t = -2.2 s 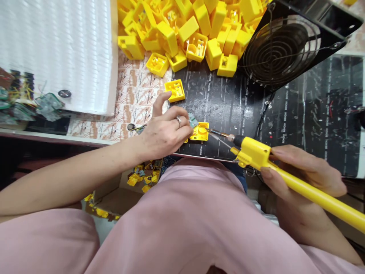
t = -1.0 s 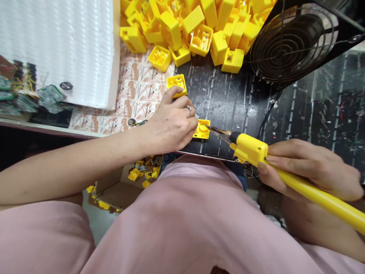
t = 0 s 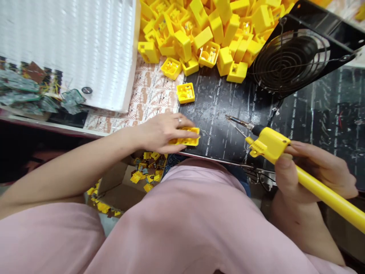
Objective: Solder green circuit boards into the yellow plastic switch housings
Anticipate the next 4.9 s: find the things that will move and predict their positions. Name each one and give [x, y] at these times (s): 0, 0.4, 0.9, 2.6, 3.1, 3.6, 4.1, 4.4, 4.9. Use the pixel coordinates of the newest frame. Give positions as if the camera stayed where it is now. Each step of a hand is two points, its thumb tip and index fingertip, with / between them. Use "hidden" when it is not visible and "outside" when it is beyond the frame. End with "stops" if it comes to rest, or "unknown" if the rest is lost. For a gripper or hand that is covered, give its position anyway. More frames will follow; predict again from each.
yellow soldering gun: [271, 145] [277, 137] hidden [231, 110] [242, 131] [255, 156] [233, 155] [240, 152] [248, 145]
yellow switch housing: [185, 93] [185, 93] [185, 93] [209, 132] [203, 132] stops
yellow switch housing: [171, 68] [172, 68] [191, 120] [206, 113] stops
left hand: [185, 145]/[196, 138] [171, 91]/[179, 79] [192, 128]/[198, 108] outside/[7, 37] [189, 126]/[189, 130] [190, 132]/[188, 137] [192, 136]/[188, 139] [191, 136]/[188, 137] [191, 127]/[190, 130]
right hand: [270, 152]/[286, 141] [286, 167]/[306, 136] unknown

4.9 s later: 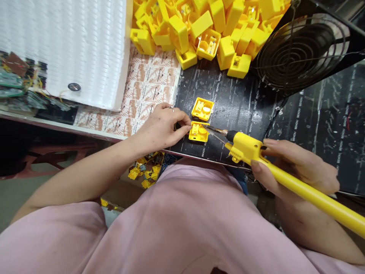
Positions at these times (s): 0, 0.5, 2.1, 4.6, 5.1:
yellow soldering gun: [247, 149] [236, 149] [254, 142] hidden [213, 82]
left hand: [187, 127]/[187, 130] [190, 124]/[190, 127] [197, 134]/[195, 130] [190, 127]/[189, 127] [37, 67]/[51, 88]
right hand: [246, 157]/[258, 143] [232, 160]/[248, 165] [252, 152]/[275, 138] unknown

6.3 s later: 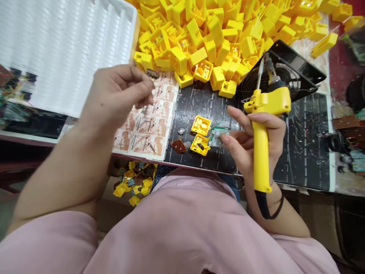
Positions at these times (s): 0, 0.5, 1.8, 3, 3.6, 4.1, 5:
yellow soldering gun: [268, 103] [262, 113] [257, 153] [247, 147] [242, 155] [254, 150] [277, 140]
yellow switch housing: [203, 71] [203, 71] [203, 71] [203, 71] [203, 71] [203, 71] [206, 84]
green circuit board with wires: [217, 138] [213, 137] [191, 142] [196, 133] hidden hidden [194, 134]
left hand: [167, 85]/[155, 92] [210, 125]/[216, 125] [196, 127]/[196, 127] [199, 124]/[198, 127] [194, 131]/[192, 134] [196, 130]/[191, 134] [205, 91]/[200, 94]
right hand: [216, 141]/[246, 120] [210, 143]/[232, 128] [254, 156]/[271, 141] [242, 155]/[255, 147] [236, 164]/[253, 168] unknown

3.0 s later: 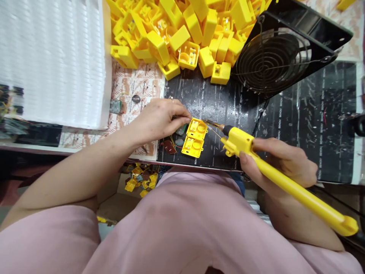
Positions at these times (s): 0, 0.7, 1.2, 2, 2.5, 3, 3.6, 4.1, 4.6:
yellow soldering gun: [240, 143] [235, 152] [249, 145] [276, 132] [294, 131] [243, 101] [209, 81] [229, 107] [253, 139]
yellow switch housing: [197, 129] [197, 129] [197, 129] [197, 129] [197, 129] [197, 129] [205, 137] [209, 144] [209, 144]
yellow switch housing: [189, 56] [189, 56] [189, 56] [193, 71] [188, 104] [195, 116] [200, 112] [204, 122] [204, 122]
left hand: [188, 119]/[190, 122] [185, 127]/[184, 130] [187, 126]/[183, 130] [192, 80]/[189, 84] [191, 95]/[193, 95] [119, 90]/[127, 94] [153, 105]/[159, 107] [191, 115]/[191, 119] [193, 115]/[191, 119]
right hand: [235, 152]/[247, 144] [228, 163]/[246, 168] unknown

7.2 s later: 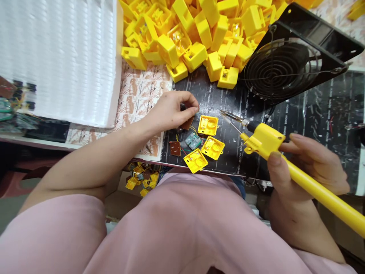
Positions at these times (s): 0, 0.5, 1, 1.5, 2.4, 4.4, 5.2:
yellow soldering gun: [266, 142] [259, 148] [245, 147] [252, 146] [262, 149] [267, 150] [294, 136]
left hand: [194, 109]/[195, 111] [198, 123]/[194, 129] [196, 125]/[192, 128] [197, 124]/[192, 128] [197, 124]/[192, 126] [143, 179]/[143, 174] [204, 147]/[200, 125]
right hand: [257, 155]/[287, 136] [254, 158]/[274, 142] [243, 159]/[257, 164] [261, 160]/[263, 159] [263, 158]/[288, 140] [265, 154]/[293, 142] [273, 154]/[335, 138]

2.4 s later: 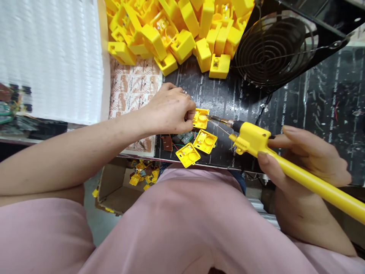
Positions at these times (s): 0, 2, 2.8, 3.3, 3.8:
yellow soldering gun: [252, 140] [257, 141] [283, 123] [202, 121] [254, 109]
yellow switch housing: hidden hidden [195, 132] [191, 139] [208, 135]
yellow switch housing: hidden hidden [187, 105] [175, 113] [182, 142]
yellow switch housing: hidden hidden [159, 87] [159, 93] [160, 96]
left hand: [189, 118]/[185, 120] [136, 174]/[138, 170] [196, 141]/[193, 118] [169, 121]/[174, 115] [174, 149]/[180, 121]
right hand: [254, 150]/[278, 128] [256, 145]/[283, 130] [261, 144]/[326, 122] [188, 151]/[189, 140] [214, 137]/[220, 123]

